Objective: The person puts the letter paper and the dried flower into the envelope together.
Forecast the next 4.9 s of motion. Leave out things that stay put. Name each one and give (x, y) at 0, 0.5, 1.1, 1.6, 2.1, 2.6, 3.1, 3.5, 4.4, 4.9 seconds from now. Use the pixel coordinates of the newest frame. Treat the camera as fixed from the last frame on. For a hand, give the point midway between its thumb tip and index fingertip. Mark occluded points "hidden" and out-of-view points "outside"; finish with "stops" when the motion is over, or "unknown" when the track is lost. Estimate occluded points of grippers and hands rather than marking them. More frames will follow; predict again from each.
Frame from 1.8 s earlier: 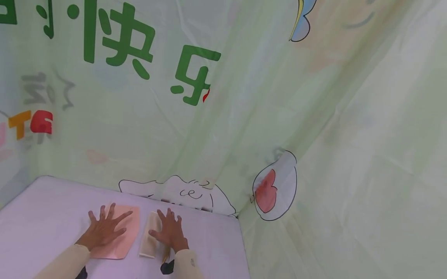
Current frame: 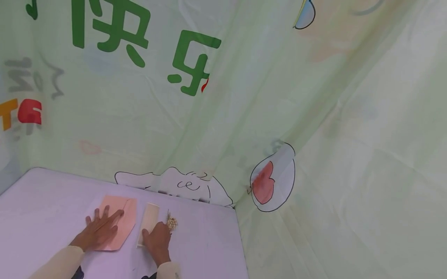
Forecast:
folded cream letter paper: (148, 225) (149, 226) (145, 226) (146, 225) (144, 219) (135, 217) (132, 220) (130, 222) (126, 223) (125, 224)
right hand: (160, 229) (159, 234) (164, 231) (165, 230) (161, 223) (155, 223) (153, 225) (151, 227) (147, 230) (144, 232)

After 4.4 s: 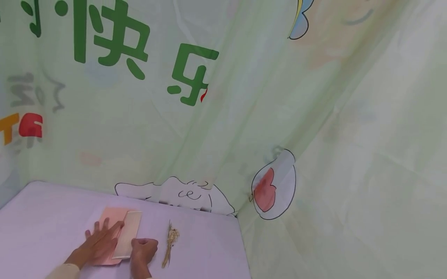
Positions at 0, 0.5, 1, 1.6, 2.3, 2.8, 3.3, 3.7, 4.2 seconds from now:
left hand: (135, 238) (131, 230) stops
right hand: (149, 241) (146, 243) (144, 242) (142, 243) (139, 243) (138, 241) unknown

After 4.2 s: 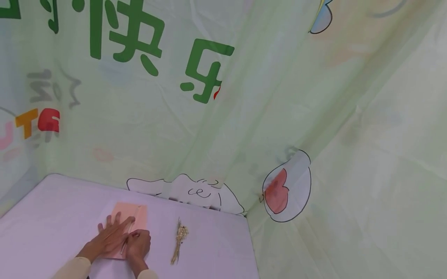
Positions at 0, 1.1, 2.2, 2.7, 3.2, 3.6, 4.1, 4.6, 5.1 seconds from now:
right hand: (141, 234) (138, 235) (172, 223) (192, 223) (198, 232) (192, 239) (190, 241) (189, 241) (183, 236)

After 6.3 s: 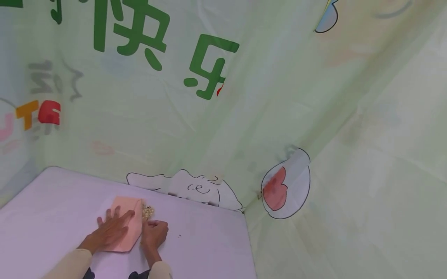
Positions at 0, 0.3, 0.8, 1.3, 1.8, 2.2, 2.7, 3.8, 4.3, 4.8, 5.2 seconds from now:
dried flower sprig: (146, 219) (141, 219) (137, 220) (134, 221) (132, 221) (131, 222) (131, 220) (131, 220) (131, 217) hidden hidden
right hand: (159, 222) (154, 222) (151, 220) (149, 221) (147, 221) (146, 220) (142, 220) (146, 217) (144, 216) stops

